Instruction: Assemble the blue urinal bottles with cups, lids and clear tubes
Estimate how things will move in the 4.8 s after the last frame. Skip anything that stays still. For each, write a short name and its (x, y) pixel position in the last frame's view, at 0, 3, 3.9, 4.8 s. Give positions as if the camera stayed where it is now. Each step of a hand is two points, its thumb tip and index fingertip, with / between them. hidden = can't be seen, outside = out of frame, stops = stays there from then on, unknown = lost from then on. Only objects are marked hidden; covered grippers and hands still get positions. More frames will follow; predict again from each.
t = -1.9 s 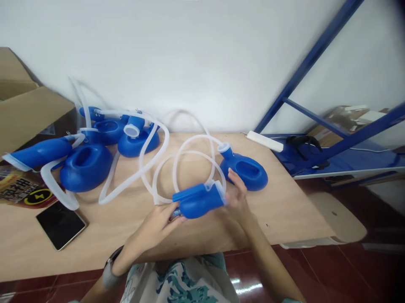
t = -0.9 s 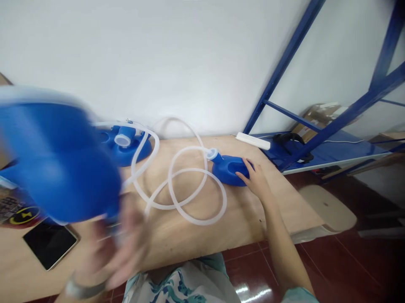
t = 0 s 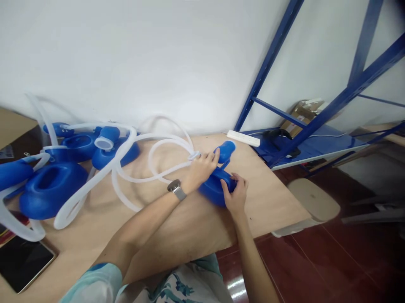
blue urinal bottle: (216, 187) (222, 156) (235, 154) (235, 154)
blue handled cup: (225, 152) (248, 140) stops
clear tube: (155, 145) (190, 110) stops
blue urinal bottle: (53, 189) (53, 189) (60, 183) (97, 194)
blue handled cup: (13, 174) (13, 174) (13, 174) (41, 192)
clear tube: (19, 227) (19, 227) (19, 227) outside
clear tube: (98, 177) outside (156, 155) (156, 155)
left hand: (210, 160)/(217, 149) outside/(7, 222) (57, 186)/(59, 184) (99, 186)/(100, 185)
right hand: (223, 180)/(229, 174) (224, 166)/(229, 156) (175, 193)/(163, 189) (177, 200)/(169, 195)

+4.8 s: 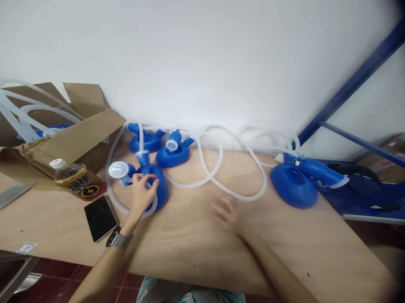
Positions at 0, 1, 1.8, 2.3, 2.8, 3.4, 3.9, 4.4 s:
blue urinal bottle: (152, 185) (220, 210) (222, 211) (225, 212) (225, 213) (225, 216) (219, 210) (223, 206)
blue handled cup: (123, 173) (177, 181) (151, 181) stops
clear tube: (111, 185) (130, 223) (128, 222) (129, 226) (116, 223) stops
translucent round lid: (118, 169) (175, 173) hidden hidden hidden hidden hidden hidden
white bottle neck ring: (142, 153) (199, 174) (197, 180) (195, 183) (196, 186) (197, 191) hidden hidden
left hand: (156, 179)/(156, 178) (186, 197)/(189, 188) (203, 188)/(201, 172) (190, 170)/(192, 171) (201, 189)/(195, 195) (202, 194)/(187, 206) (189, 174)/(183, 183) (179, 175)/(182, 173)
right hand: (216, 214)/(209, 206) (207, 189)/(207, 184) (207, 192)/(200, 174) (209, 199)/(200, 180) (208, 206)/(200, 182) (210, 214)/(198, 192) (205, 206)/(201, 188) (230, 201)/(228, 191)

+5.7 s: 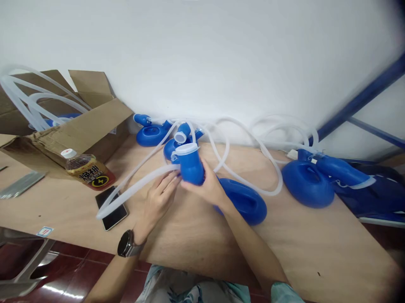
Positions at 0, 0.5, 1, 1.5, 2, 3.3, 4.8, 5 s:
blue handled cup: (190, 165) (213, 154) (208, 164) (262, 146) (218, 176) (212, 168) (229, 166) (226, 161)
clear tube: (104, 212) (122, 212) (143, 191) (144, 186) (131, 190) (146, 195) (162, 225) (162, 221)
translucent round lid: (186, 149) (217, 135) (201, 161) (288, 129) (217, 170) (203, 162) (186, 173) (190, 169)
left hand: (174, 188)/(182, 178) (170, 175)/(177, 184) (183, 176)/(191, 185) (180, 192)/(173, 203) (167, 144)/(181, 141) (200, 173)/(185, 181) (189, 166)/(181, 173) (193, 164)/(191, 158)
right hand: (180, 183)/(191, 153) (205, 164)/(213, 148) (211, 171)/(213, 151) (277, 146)/(250, 136) (224, 195)/(215, 159) (217, 173)/(217, 153) (235, 167)/(230, 152) (231, 166)/(229, 148)

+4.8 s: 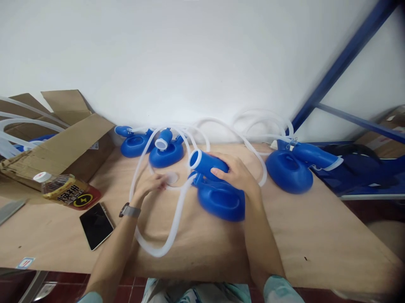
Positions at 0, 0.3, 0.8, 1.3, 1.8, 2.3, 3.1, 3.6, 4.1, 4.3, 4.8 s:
blue handled cup: (209, 166) (207, 161) (201, 186) (235, 148) (221, 156) (218, 156) (207, 159) (258, 164) (212, 167) (213, 171) (228, 175)
clear tube: (139, 236) (142, 228) (145, 246) (156, 244) (150, 254) (148, 241) (134, 231) (126, 243) stops
translucent round lid: (171, 178) (171, 175) hidden hidden hidden hidden hidden hidden hidden hidden (168, 168)
white cup rim ring: (195, 160) (194, 157) (178, 184) hidden hidden hidden hidden hidden (168, 177) stops
left hand: (172, 172)/(166, 179) (172, 169)/(172, 163) (181, 190)/(168, 195) unknown
right hand: (209, 167)/(205, 153) (208, 166)/(204, 149) (202, 191)/(194, 172) (246, 148)/(222, 133) (237, 139)/(212, 137) (216, 151)/(223, 137) (203, 158)/(213, 142) (250, 172)/(279, 142) (207, 170)/(203, 154) (210, 173)/(207, 158) (232, 176)/(231, 166)

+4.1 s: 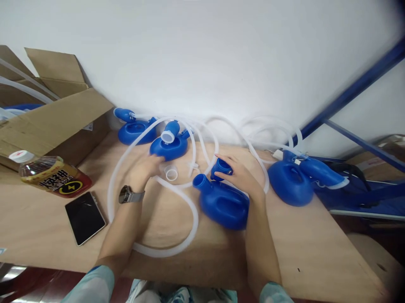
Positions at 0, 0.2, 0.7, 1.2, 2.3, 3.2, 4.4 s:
blue urinal bottle: (225, 204) (225, 204) (225, 204) (225, 204) (223, 209) (223, 209) (221, 212)
blue handled cup: (221, 169) (220, 173) (233, 179) (236, 174) (232, 172) stops
translucent round lid: hidden hidden (173, 164) hidden hidden (185, 179) (185, 179)
white bottle neck ring: hidden hidden hidden (184, 164) (184, 157) (189, 177) hidden
right hand: (216, 172)/(214, 155) (217, 175)/(215, 159) (239, 181)/(237, 170) (242, 178)/(241, 171) (229, 204)/(226, 190) (229, 204)/(228, 191) (228, 208)/(224, 195)

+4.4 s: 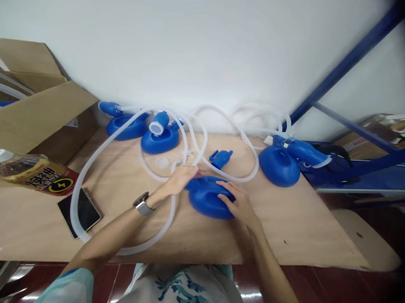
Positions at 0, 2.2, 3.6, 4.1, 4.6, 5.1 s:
blue handled cup: (221, 158) (219, 166) (224, 164) (218, 169) (219, 179) (214, 193)
translucent round lid: (163, 163) (163, 163) hidden (178, 161) (192, 170) (206, 188)
white cup rim ring: hidden hidden (217, 161) (210, 167) (211, 171) hidden
right hand: (218, 192)/(214, 181) (212, 171)/(214, 156) (217, 167)/(221, 156) (211, 178)/(214, 155) (218, 179)/(212, 164) (205, 193)/(198, 174)

